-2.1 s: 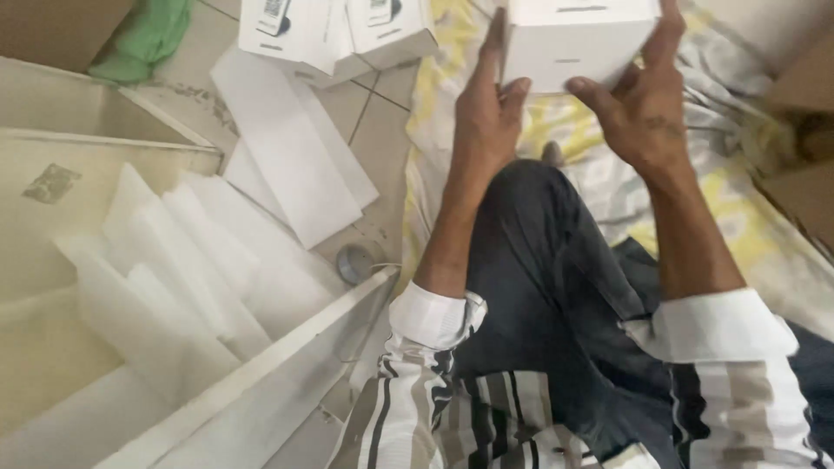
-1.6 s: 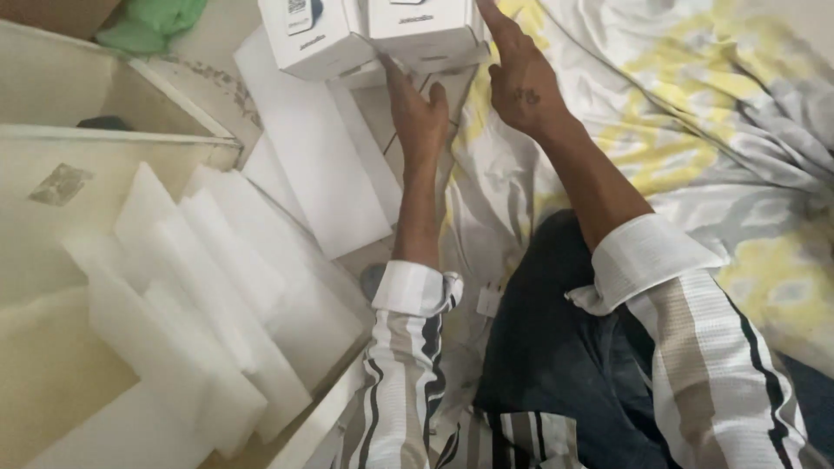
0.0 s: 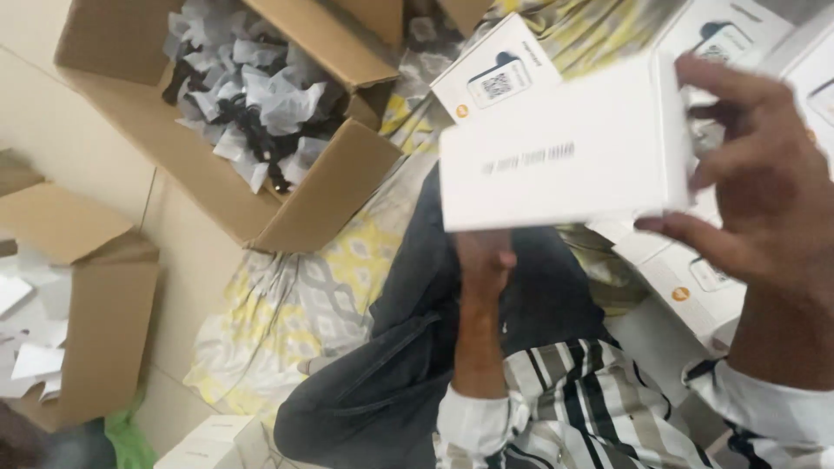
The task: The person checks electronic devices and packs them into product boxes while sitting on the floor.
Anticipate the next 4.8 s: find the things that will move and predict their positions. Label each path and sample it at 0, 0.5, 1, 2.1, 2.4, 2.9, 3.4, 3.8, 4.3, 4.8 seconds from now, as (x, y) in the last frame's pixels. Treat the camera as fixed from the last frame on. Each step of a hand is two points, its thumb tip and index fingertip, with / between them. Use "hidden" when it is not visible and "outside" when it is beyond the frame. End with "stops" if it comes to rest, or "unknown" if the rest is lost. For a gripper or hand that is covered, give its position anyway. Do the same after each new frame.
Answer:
white product box with QR code picture: (563, 146) (327, 337) (326, 352) (311, 355) (312, 352) (341, 318) (341, 310) (327, 326) (236, 382) (236, 382)
plastic-wrapped charger with black cable: hidden hidden hidden hidden (328, 335) (344, 309) (344, 299) (327, 316) (223, 244) (250, 135)
left hand: (543, 212)/(487, 158) (302, 339)/(304, 321) (315, 311)/(306, 287) (308, 346)/(302, 338) (320, 336)/(318, 329) (327, 333)/(325, 328) (338, 316)/(343, 316) (338, 314)/(332, 312) (240, 262)/(209, 259) (284, 162)/(262, 140)
right hand: (643, 218)/(682, 160) (358, 321)/(374, 276) (369, 350)/(369, 330) (368, 329)/(324, 318) (351, 345)/(341, 335) (358, 284)/(362, 273) (357, 306)/(358, 275) (329, 321)/(329, 294) (234, 243)/(220, 214) (278, 155)/(241, 129)

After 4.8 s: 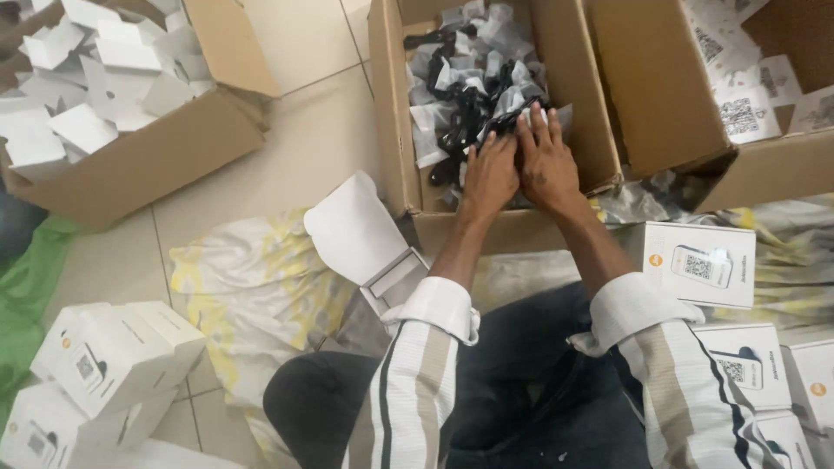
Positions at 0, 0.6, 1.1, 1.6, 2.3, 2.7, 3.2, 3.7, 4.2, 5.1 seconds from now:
white product box with QR code picture: (395, 284) (387, 324) (390, 311) (385, 313) (398, 307) (404, 327) (414, 320) (387, 316) (402, 286) (233, 343)
left hand: (509, 161)/(511, 134) (407, 337)/(364, 306) (379, 283)/(359, 282) (344, 255)/(344, 234) (400, 326)/(357, 288) (362, 350)/(368, 293) (433, 332)/(373, 295) (391, 341)/(369, 317) (400, 316)/(362, 282) (271, 358)/(219, 335)
right hand: (521, 153)/(522, 115) (442, 336)/(412, 300) (431, 300)/(425, 281) (393, 241)/(409, 220) (430, 279)/(422, 266) (462, 308)/(444, 279) (466, 349)/(448, 284) (449, 334)/(425, 280) (467, 287)/(444, 245) (302, 346)/(263, 299)

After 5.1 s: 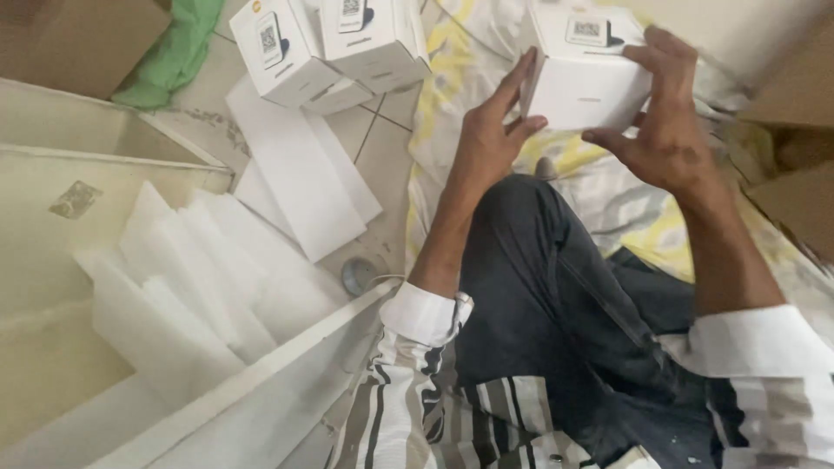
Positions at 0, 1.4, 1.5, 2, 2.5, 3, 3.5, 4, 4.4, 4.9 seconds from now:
white product box with QR code picture: (586, 72) hidden hidden hidden (431, 26) stops
white product box with QR code picture: hidden outside outside outside outside (655, 209) (637, 184) (643, 205) (652, 213) (667, 219)
left hand: (551, 122)/(533, 53) outside outside outside outside (619, 174)/(604, 136) (592, 152)/(561, 138) (610, 177)/(576, 176) (618, 210)/(585, 195) (613, 205)/(588, 166)
right hand: (585, 136)/(627, 48) outside outside outside unknown

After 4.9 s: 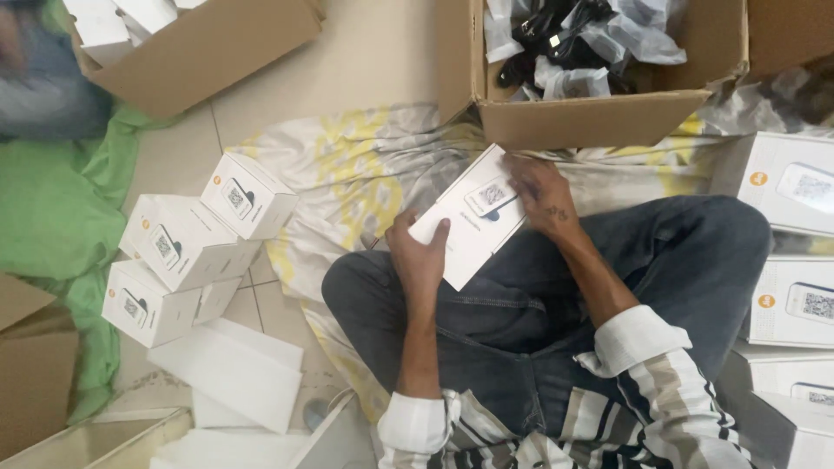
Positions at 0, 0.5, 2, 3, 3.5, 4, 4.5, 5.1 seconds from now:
white product box with QR code picture: (480, 208) (478, 211) (451, 207) (449, 209) (451, 210) (439, 206) (433, 173) (433, 173)
plastic-wrapped charger with black cable: hidden hidden hidden (432, 210) (447, 205) (441, 202) (549, 97) outside
left hand: (449, 222)/(416, 209) (421, 225)/(406, 208) (453, 226)/(448, 211) (439, 232)/(438, 225) (443, 223)/(435, 215) (429, 225)/(425, 208) (523, 145)/(511, 110) (571, 9)/outside
right hand: (511, 183)/(508, 163) (477, 311)/(458, 236) (479, 163)/(485, 152) (455, 214)/(464, 211) (436, 211)/(459, 192) (442, 219)/(460, 199) (540, 126)/(546, 89) outside

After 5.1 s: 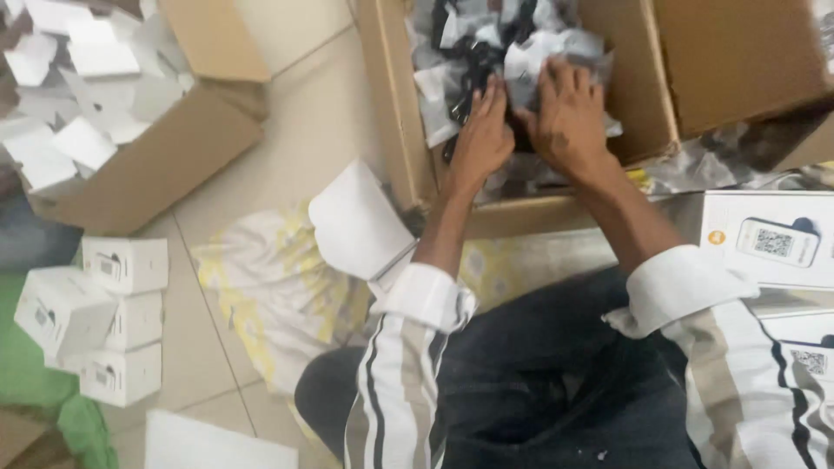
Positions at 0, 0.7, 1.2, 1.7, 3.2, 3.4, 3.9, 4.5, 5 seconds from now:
white product box with QR code picture: (397, 274) (415, 297) (413, 297) (419, 296) (431, 291) (421, 302) (413, 311) (504, 406) (505, 390)
left hand: (509, 115)/(503, 74) (426, 336)/(381, 290) (402, 306)/(348, 279) (406, 317)/(374, 290) (408, 303)/(373, 291) (421, 314)/(355, 285) (402, 312)/(352, 297) (420, 356)/(445, 333) (469, 360)/(461, 338)
right hand: (523, 107)/(549, 60) (444, 318)/(422, 305) (407, 298)/(419, 273) (421, 294)/(435, 282) (429, 271)/(438, 246) (453, 314)/(418, 261) (434, 312)/(394, 261) (517, 345)/(501, 295) (545, 413)/(520, 319)

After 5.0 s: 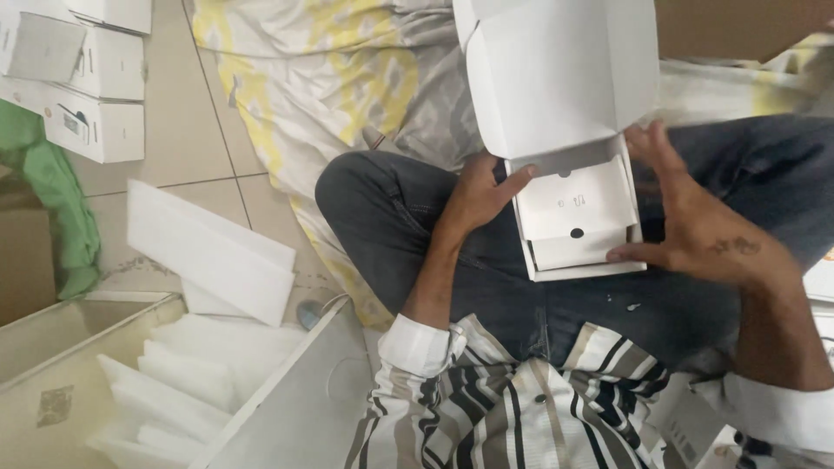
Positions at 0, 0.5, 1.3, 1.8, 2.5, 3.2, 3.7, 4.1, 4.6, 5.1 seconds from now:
white product box with QR code picture: (576, 212) (579, 216) (606, 185) (577, 163) (551, 104) (583, 75) (574, 67) (570, 78) (581, 73) (576, 60)
left hand: (536, 176)/(526, 152) (530, 183)/(519, 138) (535, 233)/(531, 138) (518, 176)/(522, 108) (486, 152)/(502, 49) (502, 102)/(497, 49) (533, 150)/(512, 35) (544, 162)/(512, 30) (558, 133)/(519, 27) (576, 143)/(511, 16)
right hand: (618, 244)/(670, 121) (610, 230)/(661, 116) (644, 199)/(627, 117) (610, 173)/(617, 95) (597, 142)/(584, 32) (619, 121)/outside (613, 93)/(628, 30) (634, 73)/(638, 30) (587, 132)/(633, 21) (582, 136)/(637, 1)

